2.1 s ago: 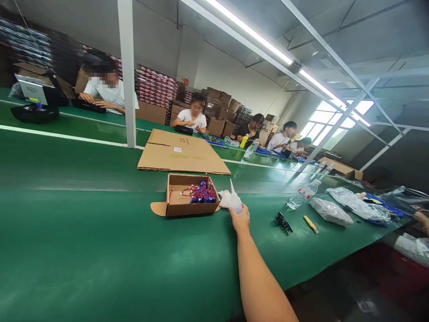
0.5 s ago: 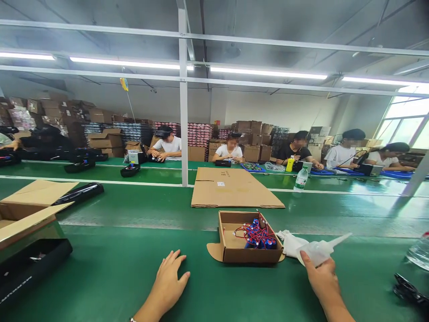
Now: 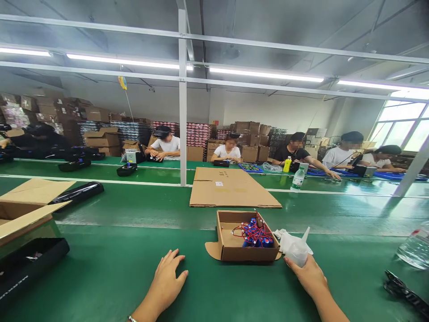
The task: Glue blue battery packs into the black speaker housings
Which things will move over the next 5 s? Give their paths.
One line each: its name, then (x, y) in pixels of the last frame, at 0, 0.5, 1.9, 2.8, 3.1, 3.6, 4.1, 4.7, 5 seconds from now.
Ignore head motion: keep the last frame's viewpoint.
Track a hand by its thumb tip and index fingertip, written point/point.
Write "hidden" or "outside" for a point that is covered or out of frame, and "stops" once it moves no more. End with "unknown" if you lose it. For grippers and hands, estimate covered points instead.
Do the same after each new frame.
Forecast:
right hand: (288, 255)/(299, 254) (294, 253)/(309, 255) (293, 253)/(304, 257) (290, 257)/(299, 257) stops

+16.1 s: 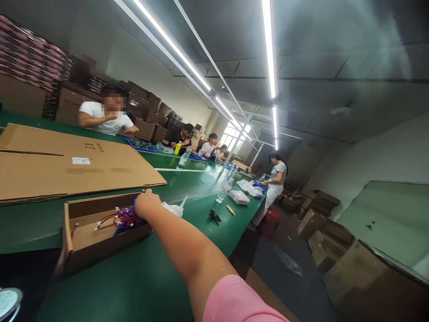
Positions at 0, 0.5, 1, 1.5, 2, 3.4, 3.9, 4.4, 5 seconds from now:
translucent glue squeeze bottle: (176, 211) (176, 211) (176, 211) (176, 211) (176, 211) (176, 211) (172, 215) (175, 208) (98, 215)
blue battery pack with red wires: (135, 204) (137, 197) (138, 180) (19, 259) outside hidden hidden hidden outside
right hand: (135, 206)/(140, 200) (138, 200)/(139, 193) (142, 181)/(140, 178) (26, 254)/(22, 250) (5, 266)/outside (167, 212)/(180, 202) (170, 228)/(178, 219) (168, 218)/(179, 210) (99, 224)/(119, 202)

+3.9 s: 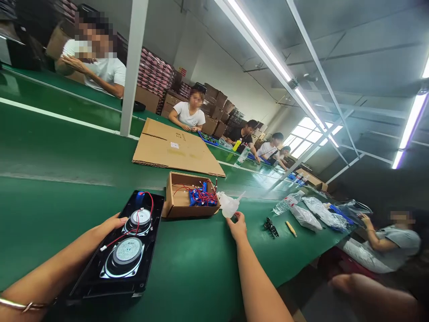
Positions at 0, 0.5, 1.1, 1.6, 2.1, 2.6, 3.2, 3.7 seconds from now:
translucent glue squeeze bottle: (230, 207) (237, 202) (199, 188) (189, 195) (158, 192) (138, 190) (133, 190) (135, 193)
right hand: (227, 218)/(234, 212) (231, 209)/(240, 205) (201, 195)/(210, 182) (197, 197)/(210, 180) (145, 204)/(165, 176) (130, 200)/(136, 173) (130, 200)/(132, 173) (130, 202)/(133, 175)

